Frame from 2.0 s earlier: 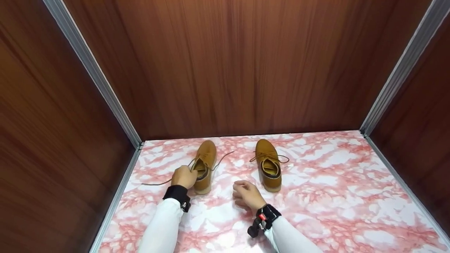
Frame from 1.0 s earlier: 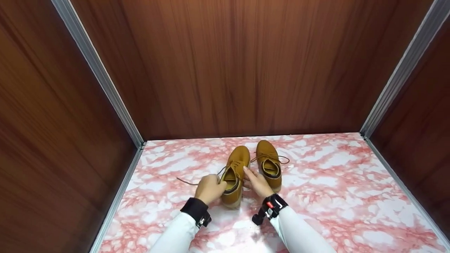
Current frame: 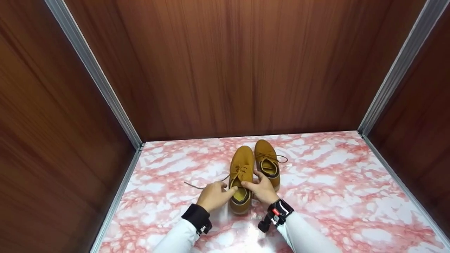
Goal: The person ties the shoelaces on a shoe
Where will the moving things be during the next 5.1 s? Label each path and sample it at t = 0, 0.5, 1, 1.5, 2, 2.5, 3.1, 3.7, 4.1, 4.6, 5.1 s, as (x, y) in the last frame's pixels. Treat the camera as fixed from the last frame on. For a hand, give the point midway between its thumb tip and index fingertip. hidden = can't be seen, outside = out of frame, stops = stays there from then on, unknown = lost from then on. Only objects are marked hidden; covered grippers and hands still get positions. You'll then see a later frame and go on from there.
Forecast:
tan suede lace-up shoe: (241, 179) (236, 184) (237, 195) (238, 204) (237, 204) (237, 205) (240, 206) (240, 206) (241, 200) (242, 197) (241, 195)
left hand: (236, 185) (228, 176) (219, 173) (224, 179) (226, 180) (227, 181) (231, 183) (238, 192) (238, 186) (240, 183) (239, 182)
right hand: (251, 174) (246, 179) (246, 188) (247, 198) (248, 194) (260, 176) (271, 185) (274, 192) (275, 196) (276, 188) (274, 185)

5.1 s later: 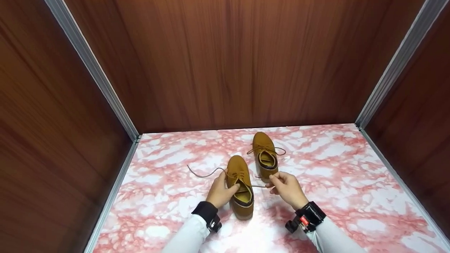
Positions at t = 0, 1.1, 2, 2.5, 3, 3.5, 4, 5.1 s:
left hand: (237, 174) (230, 154) (249, 163) (237, 165) (250, 171) (248, 170) (245, 165) (241, 161)
right hand: (273, 177) (270, 168) (273, 154) (272, 151) (260, 142) (250, 143) (258, 159) (257, 175)

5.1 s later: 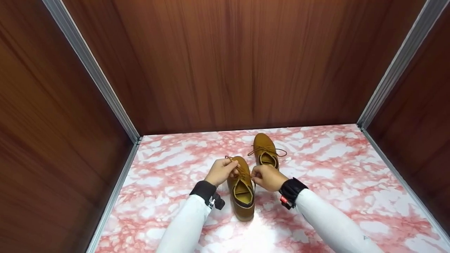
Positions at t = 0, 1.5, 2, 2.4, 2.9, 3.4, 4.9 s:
right hand: (257, 177) (265, 167) (266, 165) (265, 167) (261, 157) (255, 159) (249, 173)

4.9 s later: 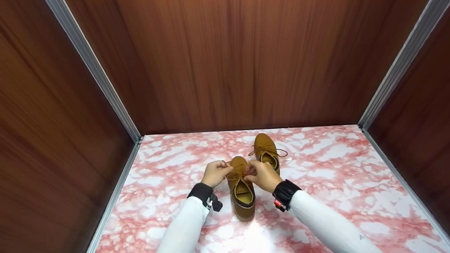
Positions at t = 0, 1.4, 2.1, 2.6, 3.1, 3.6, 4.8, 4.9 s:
left hand: (235, 166) (233, 172) (234, 174) (235, 174) (235, 174) (235, 169) (232, 153) (232, 152)
right hand: (249, 173) (254, 168) (251, 173) (253, 174) (252, 166) (253, 155) (251, 150) (253, 149)

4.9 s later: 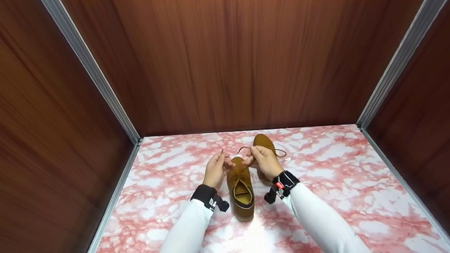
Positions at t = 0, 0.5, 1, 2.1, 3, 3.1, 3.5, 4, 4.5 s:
left hand: (230, 153) (229, 154) (227, 157) (224, 165) (223, 167) (223, 167) (223, 168) (223, 163) (228, 161)
right hand: (251, 149) (260, 145) (267, 145) (279, 148) (279, 150) (279, 151) (278, 152) (274, 152) (270, 152)

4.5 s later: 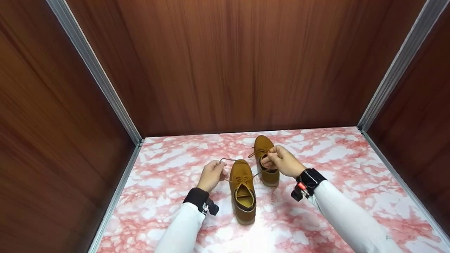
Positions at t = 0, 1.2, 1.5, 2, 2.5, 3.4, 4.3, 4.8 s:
left hand: (229, 162) (234, 167) (233, 168) (234, 171) (231, 172) (230, 173) (222, 169) (224, 171)
right hand: (271, 153) (267, 148) (262, 145) (238, 146) (246, 168) (240, 185) (245, 179) (245, 178)

